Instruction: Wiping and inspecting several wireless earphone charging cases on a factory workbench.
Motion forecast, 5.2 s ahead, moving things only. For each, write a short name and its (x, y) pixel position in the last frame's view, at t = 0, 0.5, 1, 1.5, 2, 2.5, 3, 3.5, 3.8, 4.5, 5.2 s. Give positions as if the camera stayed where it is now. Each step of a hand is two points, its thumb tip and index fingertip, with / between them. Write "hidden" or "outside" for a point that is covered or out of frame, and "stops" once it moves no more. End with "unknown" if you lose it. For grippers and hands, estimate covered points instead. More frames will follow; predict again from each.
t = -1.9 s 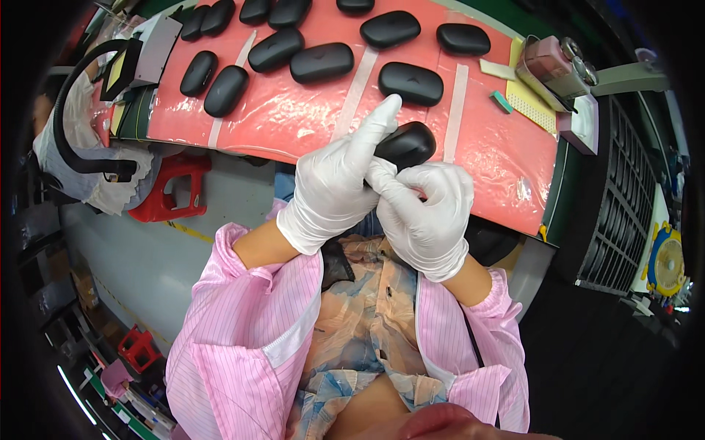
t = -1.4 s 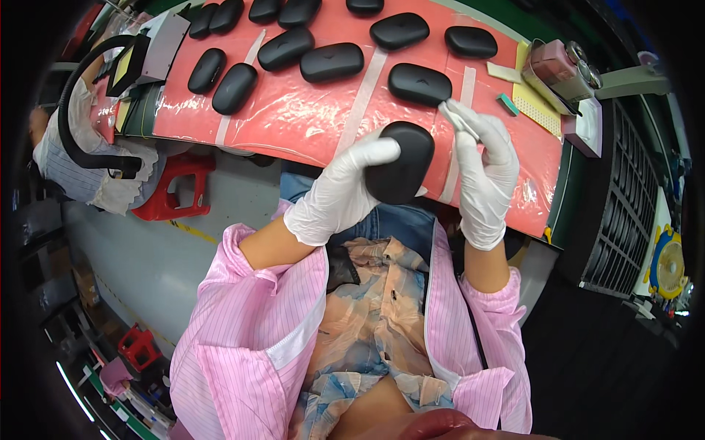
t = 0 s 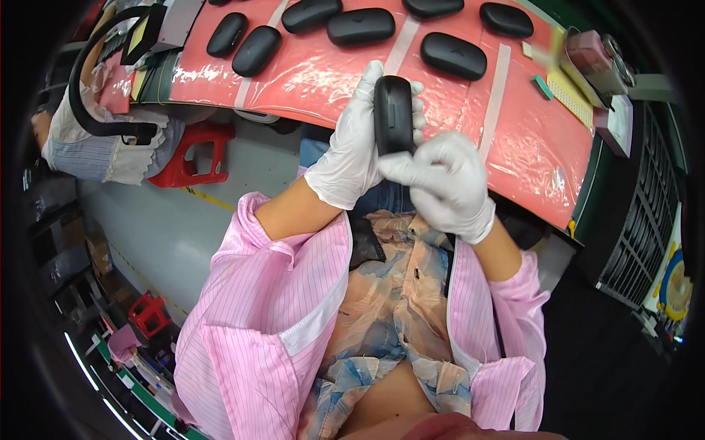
black earphone charging case: (393, 115) (389, 124) (390, 123) (394, 132) (458, 113) (568, 174) (567, 178) (578, 168) stops
white wiping cloth: (391, 166) (410, 130) (406, 188) (430, 95) (463, 103) (490, 113) stops
black earphone charging case: hidden hidden hidden hidden outside outside outside (329, 105) (354, 106) (456, 141) (459, 145)
black earphone charging case: hidden hidden hidden hidden hidden hidden outside (305, 42) (303, 73) stops
left hand: (369, 60)/(419, 89) (356, 55)/(464, 73) (361, 53)/(457, 64) (377, 70)/(456, 87) (463, 98)/(466, 79) outside outside (339, 130)/(333, 68) (388, 134)/(347, 82) (453, 178)/(454, 114) (437, 150)/(453, 120)
right hand: (426, 167)/(392, 158) (439, 149)/(417, 130) (439, 192)/(411, 174) (456, 115)/(432, 93) (459, 141)/(488, 94) (578, 183)/(593, 173) (571, 184)/(586, 168) (588, 188)/(599, 173) (469, 165)/(482, 131) (480, 177)/(481, 121) (561, 180)/(558, 172)

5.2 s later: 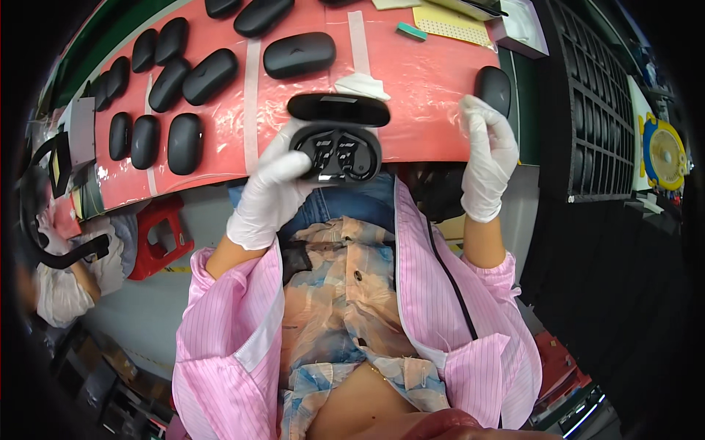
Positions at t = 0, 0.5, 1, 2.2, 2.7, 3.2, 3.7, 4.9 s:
white wiping cloth: (361, 86) (361, 86) (350, 96) (347, 100) (187, 179) (236, 183) (254, 197) (287, 137)
black earphone charging case: (337, 141) (299, 193) (215, 220) (136, 237) (147, 217) (205, 178) (237, 153) (277, 156)
left hand: (311, 159)/(327, 118) (222, 185)/(336, 138) (173, 220)/(226, 188) (125, 234)/(132, 224) (103, 243)/(154, 146) (150, 158)/(216, 111) (187, 129)/(245, 113) (214, 117)/(288, 108)
right hand: (475, 117)/(469, 111) (479, 130)/(477, 116) (364, 99)/(353, 89) (368, 105)/(347, 90) (225, 173)/(188, 176) (270, 160)/(229, 173) (284, 176)/(251, 181) (323, 123)/(282, 128)

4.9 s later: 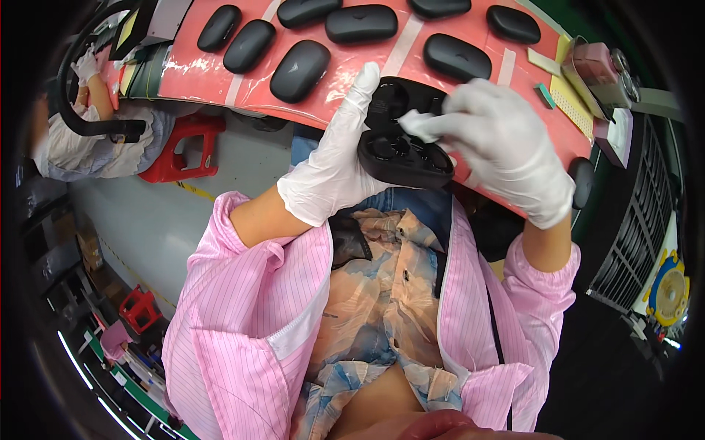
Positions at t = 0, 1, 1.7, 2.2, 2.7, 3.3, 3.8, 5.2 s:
white wiping cloth: (419, 124) (477, 123) (475, 126) (475, 128) (621, 64) (475, 97) (473, 136) (402, 130)
black earphone charging case: (405, 137) (300, 168) (168, 121) (220, 131) (381, 124) (429, 121) (435, 116) (414, 113)
left hand: (365, 64)/(435, 100) (255, 108)/(339, 135) (158, 120)/(167, 107) (159, 133)/(215, 96) (361, 95)/(393, 91) (404, 86)/(435, 98) (441, 145)/(431, 64) (366, 64)/(428, 89)
right hand: (461, 133)/(432, 118) (513, 127)/(513, 113) (482, 137)/(477, 120) (480, 140)/(475, 120) (626, 77)/(626, 69) (479, 125)/(464, 94) (486, 121)/(472, 96) (441, 149)/(411, 129)

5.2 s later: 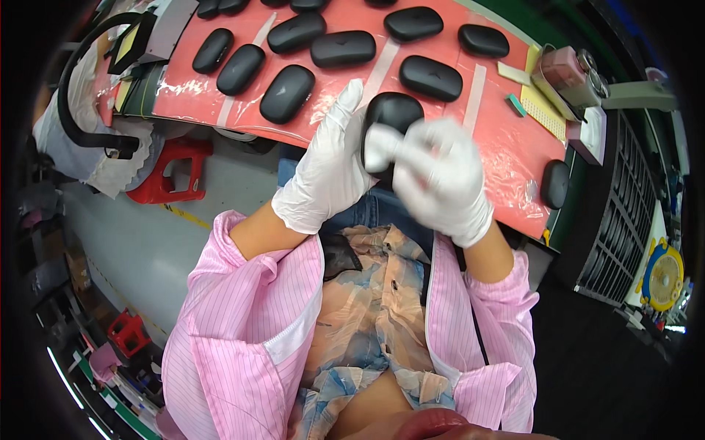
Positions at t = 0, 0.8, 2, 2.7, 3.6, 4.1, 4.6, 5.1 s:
black earphone charging case: (555, 184) (555, 184) (555, 184) (555, 184) (588, 209) (628, 288) hidden hidden
white wiping cloth: (381, 146) (462, 142) (474, 147) (482, 138) stops
black earphone charging case: (392, 130) (384, 129) (369, 134) (545, 214) (564, 218) (615, 286) hidden hidden
black earphone charging case: hidden hidden hidden outside (415, 11) (347, 132) (372, 146) (427, 169)
left hand: (348, 86)/(405, 108) (351, 79)/(392, 95) (341, 65)/(445, 84) outside outside (333, 162)/(339, 105) (371, 177)/(374, 116) (380, 138)/(421, 134)
right hand: (417, 161)/(388, 143) (472, 154)/(460, 126) (486, 171)/(489, 141) (553, 220)/(560, 204) (565, 226)/(577, 222) (616, 290)/(623, 294) (604, 275)/(614, 271) (416, 191)/(437, 136)

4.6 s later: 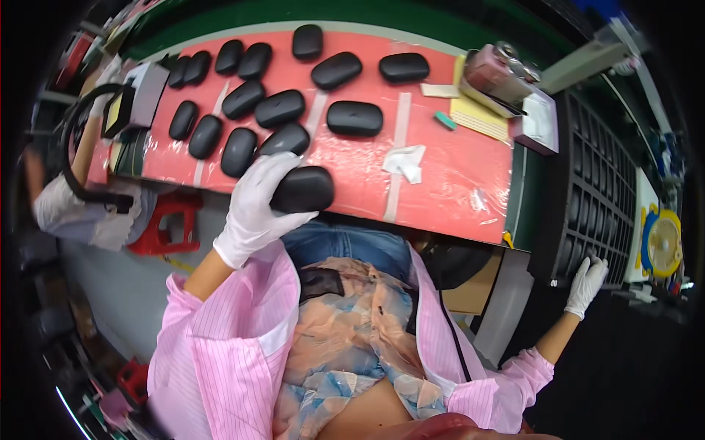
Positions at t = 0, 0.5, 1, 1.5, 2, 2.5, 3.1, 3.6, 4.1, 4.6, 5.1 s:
white wiping cloth: (404, 163) (404, 163) (404, 163) (404, 163) (404, 163) (404, 163) (389, 156) (388, 162) (276, 169) (259, 205) (269, 204)
black earphone charging case: (302, 189) (337, 200) (330, 189) (355, 181) (378, 182) (330, 205) (221, 241) (152, 199) (172, 216) (225, 199) (266, 195)
left hand: (310, 215)/(300, 163) (291, 184)/(335, 171) (335, 216)/(327, 169) (349, 228)/(344, 177) (374, 228)/(367, 179) (318, 200)/(345, 178) (180, 232)/(243, 208) (137, 205)/(144, 192) (133, 236)/(183, 173) (183, 202)/(253, 142) (232, 160)/(284, 147)
right hand: (588, 254)/(599, 246) (339, 220)/(331, 172) (349, 206)/(345, 167) (359, 219)/(365, 212) (379, 227)/(385, 215) (489, 205)/(489, 197) (397, 161)/(394, 152) (403, 170)/(394, 156) (304, 173)/(286, 161) (296, 200)/(270, 198) (307, 200)/(276, 200)

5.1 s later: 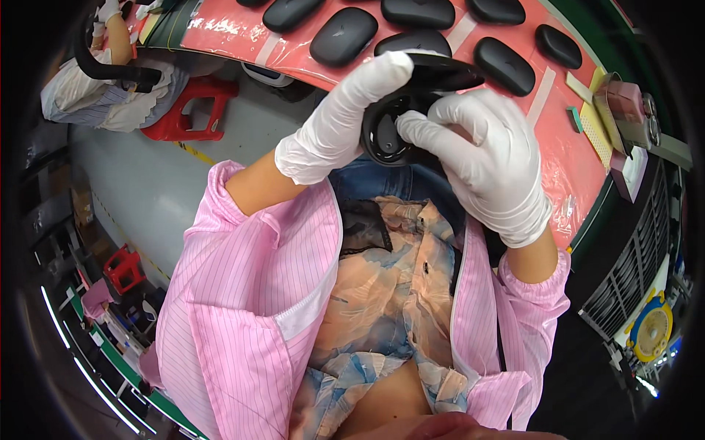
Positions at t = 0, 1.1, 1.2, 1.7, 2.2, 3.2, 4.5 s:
white wiping cloth: (409, 124) (545, 123) (488, 121) (514, 142) (505, 130) (520, 132) (516, 146)
black earphone charging case: (410, 110) (442, 117) (442, 120) (458, 132) (457, 130) (460, 141) (449, 107)
left hand: (389, 41)/(448, 61) (436, 85)/(456, 93) (430, 88)/(448, 96) (462, 119)/(475, 104) (457, 146)/(477, 75) (439, 79)/(479, 117) (425, 49)/(480, 72)
right hand: (447, 138)/(416, 122) (530, 128)/(530, 107) (479, 146)/(478, 127) (508, 137)/(499, 112) (479, 152)/(483, 120) (520, 147)/(534, 128) (514, 161)/(516, 141)

